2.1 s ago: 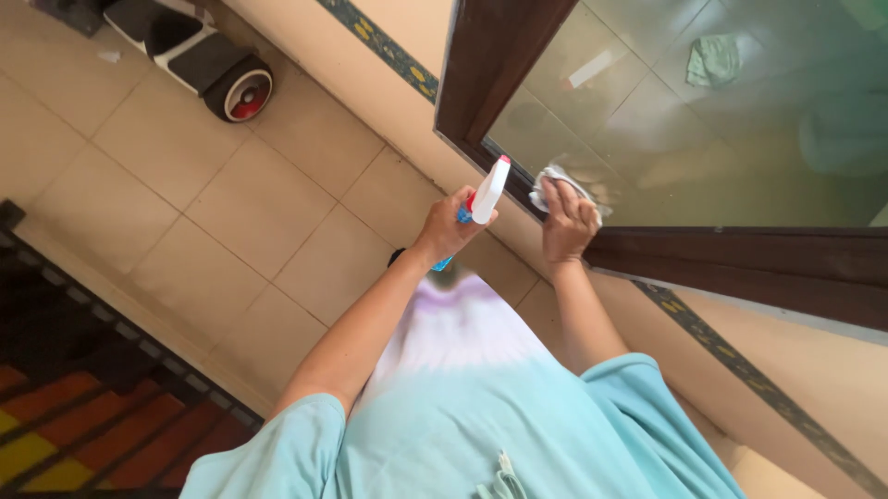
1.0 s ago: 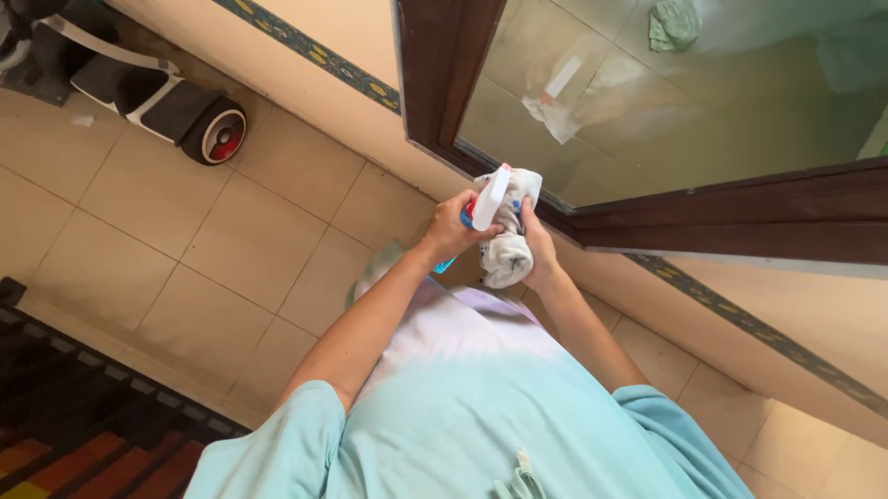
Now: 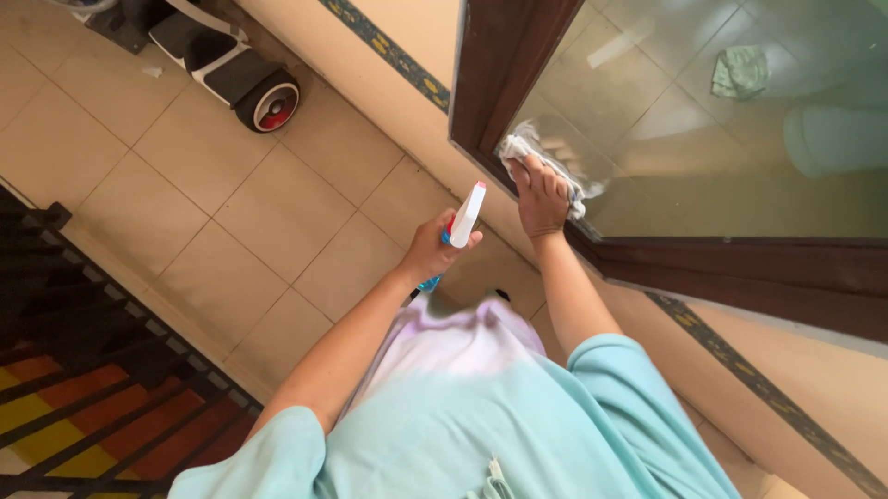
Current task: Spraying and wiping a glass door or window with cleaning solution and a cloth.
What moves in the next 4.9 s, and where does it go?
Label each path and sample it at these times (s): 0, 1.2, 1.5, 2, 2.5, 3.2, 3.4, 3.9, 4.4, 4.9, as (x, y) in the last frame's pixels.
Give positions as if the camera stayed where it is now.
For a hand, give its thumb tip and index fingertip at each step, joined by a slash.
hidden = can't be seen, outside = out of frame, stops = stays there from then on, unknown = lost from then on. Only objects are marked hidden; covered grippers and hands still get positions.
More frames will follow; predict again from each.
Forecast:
spray bottle of blue cleaner: (450, 238) (475, 218) (472, 218) (460, 208) (473, 198) (483, 203) (494, 201) (486, 198) (481, 187) (468, 170)
white cloth with blue pattern: (538, 164) (623, 209) (568, 154) (560, 183) (596, 157) (608, 208) (622, 191) (556, 164) (646, 162) (590, 88)
left hand: (480, 236)/(461, 235) (504, 214)/(492, 209) (502, 211)/(490, 208) (488, 200)/(472, 203) (501, 193)/(490, 190) (514, 201)/(499, 198) (524, 199)/(509, 175) (508, 189)/(504, 145) (503, 180)/(503, 138) (489, 162)/(485, 121)
right hand: (523, 174)/(519, 158) (623, 224)/(633, 197) (570, 175)/(568, 144) (540, 192)/(530, 173) (590, 179)/(594, 153) (595, 219)/(592, 210) (612, 205)/(612, 185) (532, 169)/(525, 160) (633, 176)/(642, 156) (585, 120)/(575, 94)

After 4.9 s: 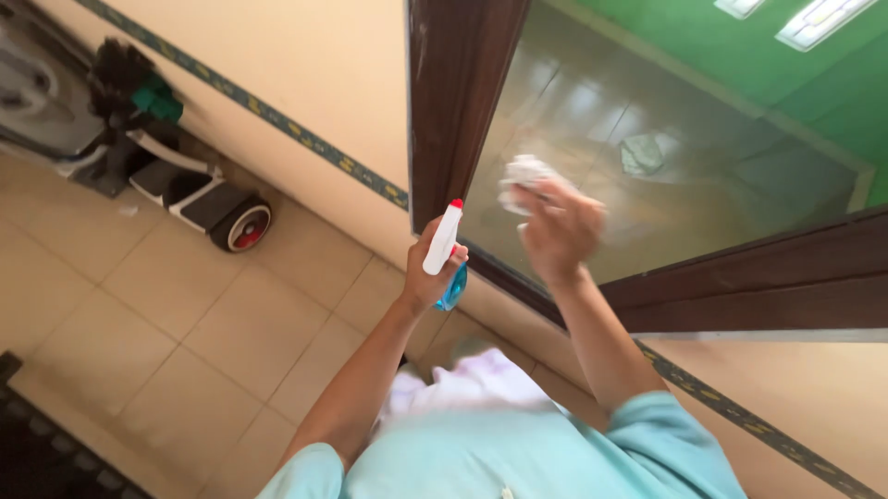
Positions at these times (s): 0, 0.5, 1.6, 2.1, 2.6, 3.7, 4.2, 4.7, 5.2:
spray bottle of blue cleaner: (447, 261) (433, 244) (431, 226) (433, 225) (435, 225) (396, 179) (476, 137) (473, 177) (450, 177)
white cloth with blue pattern: (534, 184) (637, 161) (514, 5) (820, 159) outside (804, 128) outside outside (752, 14)
left hand: (464, 251)/(454, 217) (453, 234)/(446, 200) (447, 220)/(442, 175) (450, 219)/(448, 173) (450, 216)/(452, 170) (413, 164)/(425, 117) (503, 62)/outside (512, 96)/(493, 46) (482, 98)/(469, 47)
right hand: (536, 209)/(523, 191) (613, 183)/(653, 155) (516, 48)/outside (796, 159)/(868, 131) (529, 34)/outside (791, 129)/(887, 92) outside (870, 84)/outside (760, 34)/outside

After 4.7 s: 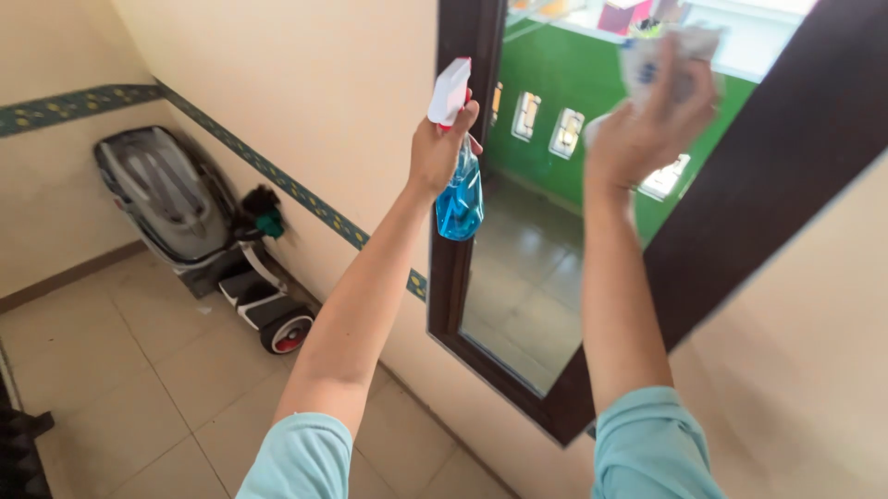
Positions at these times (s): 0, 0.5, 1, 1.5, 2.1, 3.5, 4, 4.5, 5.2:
spray bottle of blue cleaner: (457, 164) (441, 158) (469, 125) (499, 96) (498, 100) (486, 97) (483, 83) (491, 101) (492, 106)
white cloth with blue pattern: (663, 69) (581, 62) outside outside outside outside outside outside outside
left hand: (473, 102)/(471, 94) (455, 94)/(457, 89) (487, 53)/(488, 51) (509, 22)/(508, 11) (504, 25)/(505, 26) (500, 8)/(502, 9) outside (501, 1)/(508, 19) (502, 17)/(509, 34)
right hand: (648, 89)/(668, 33) (596, 77)/(579, 37) (601, 14)/outside outside outside outside outside outside outside

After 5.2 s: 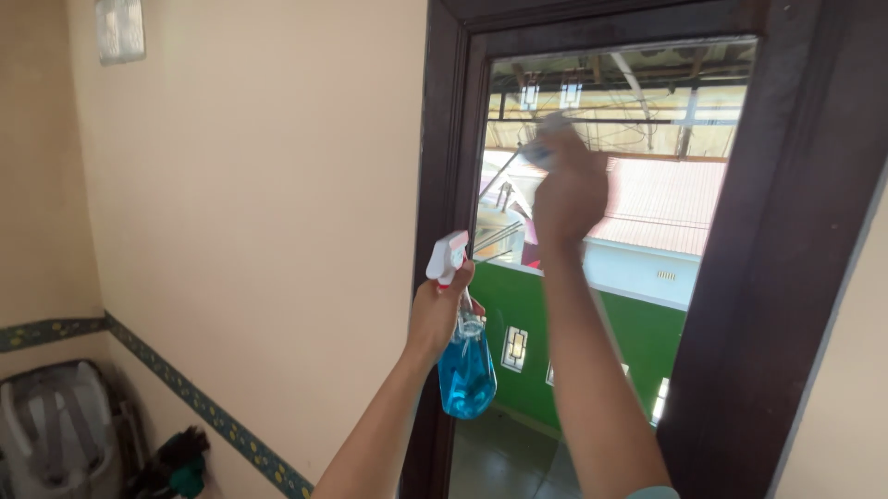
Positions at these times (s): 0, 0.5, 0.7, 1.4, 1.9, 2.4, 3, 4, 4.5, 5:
spray bottle of blue cleaner: (462, 335) (466, 331) (461, 331) (465, 339) (466, 341) (462, 365) (457, 400) (475, 402) stops
white cloth with blue pattern: (549, 143) (648, 134) (689, 96) (539, 104) (635, 87) (483, 193) (540, 164) (595, 151) (559, 190) (616, 159)
left hand: (468, 262)/(473, 274) (472, 260)/(472, 284) (467, 263)/(467, 277) (472, 268)/(472, 286) (476, 270)/(477, 289) (468, 297)/(469, 314) (466, 336)/(466, 348) (485, 341)/(484, 351) (491, 340)/(492, 344) (493, 345)/(491, 352)
right hand: (564, 170)/(546, 142) (643, 168)/(626, 135) (703, 129)/(699, 83) (564, 114)/(539, 88) (658, 118)/(633, 86) (500, 209)/(476, 196) (553, 171)/(544, 153) (606, 175)/(594, 141) (587, 206)/(571, 181) (674, 125)/(661, 141)

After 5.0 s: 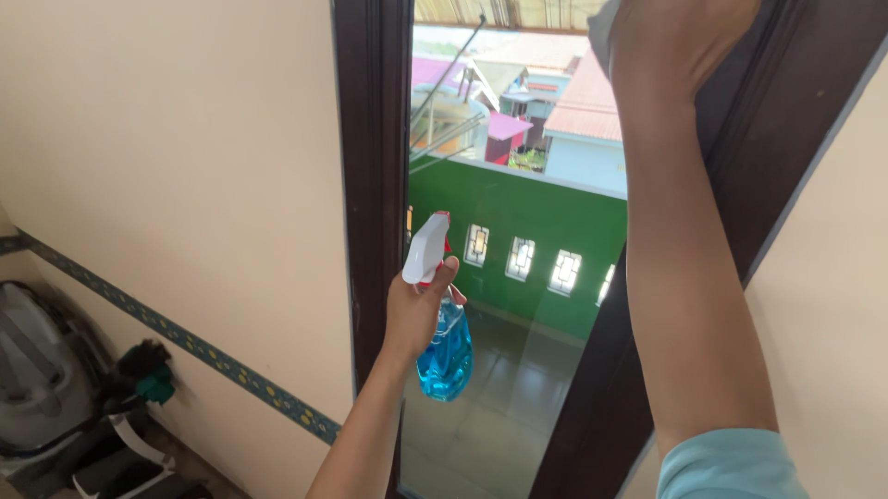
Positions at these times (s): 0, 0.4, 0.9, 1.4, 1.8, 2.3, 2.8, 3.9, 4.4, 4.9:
spray bottle of blue cleaner: (441, 317) (442, 334) (434, 341) (429, 346) (430, 346) (425, 343) (433, 349) (427, 352) (444, 354) (438, 371)
white cloth with blue pattern: (605, 30) (561, 168) (566, 199) (433, 170) (575, 233) (461, 184) (569, 243) (453, 161) (612, 165) (576, 284)
left hand: (455, 261)/(453, 266) (449, 277)/(452, 286) (443, 287)/(444, 290) (437, 290)/(436, 294) (437, 291)/(437, 298) (435, 291)/(431, 292) (438, 297)/(437, 302) (435, 301)/(432, 299) (450, 305)/(451, 307) (452, 323)/(450, 328)
right hand: outside/(663, 3) (571, 215)/(569, 162) (562, 224)/(566, 180) (445, 190)/(428, 155) (577, 262)/(576, 211) (471, 205)/(459, 169) (577, 270)/(570, 223) (475, 174)/(453, 139) (621, 198)/(613, 143) (574, 306)/(580, 265)

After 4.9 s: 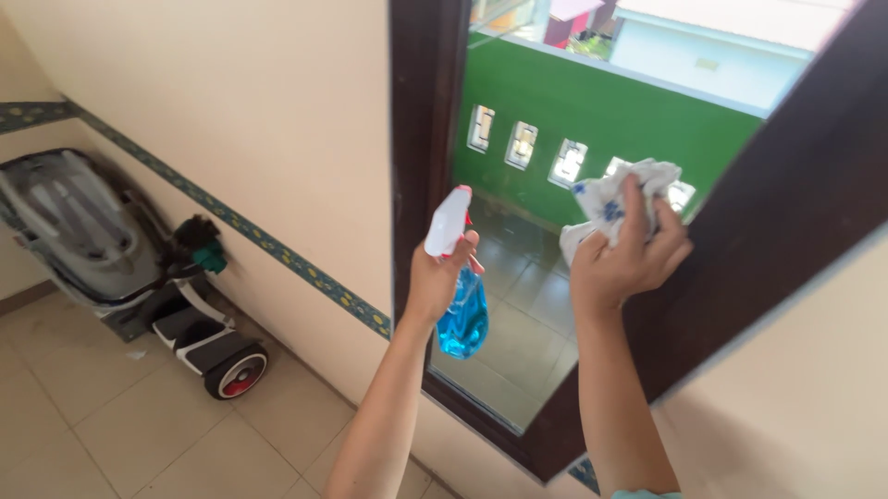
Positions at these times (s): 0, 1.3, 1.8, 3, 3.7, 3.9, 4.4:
spray bottle of blue cleaner: (458, 283) (435, 293) (441, 297) (437, 321) (438, 290) (479, 250) (509, 270)
white cloth with blue pattern: (620, 202) (563, 162) (534, 206) (606, 261) (525, 216) (644, 197) (648, 196)
left hand: (476, 236)/(474, 240) (453, 250)/(449, 247) (455, 260)/(453, 259) (451, 286)/(447, 275) (456, 265)/(449, 234) (504, 217)/(498, 187) (545, 233)/(538, 219)
right hand: (613, 227)/(629, 181) (561, 196)/(559, 148) (548, 229)/(530, 188) (609, 277)/(612, 244) (537, 236)/(518, 206) (647, 216)/(633, 179) (652, 203)/(647, 179)

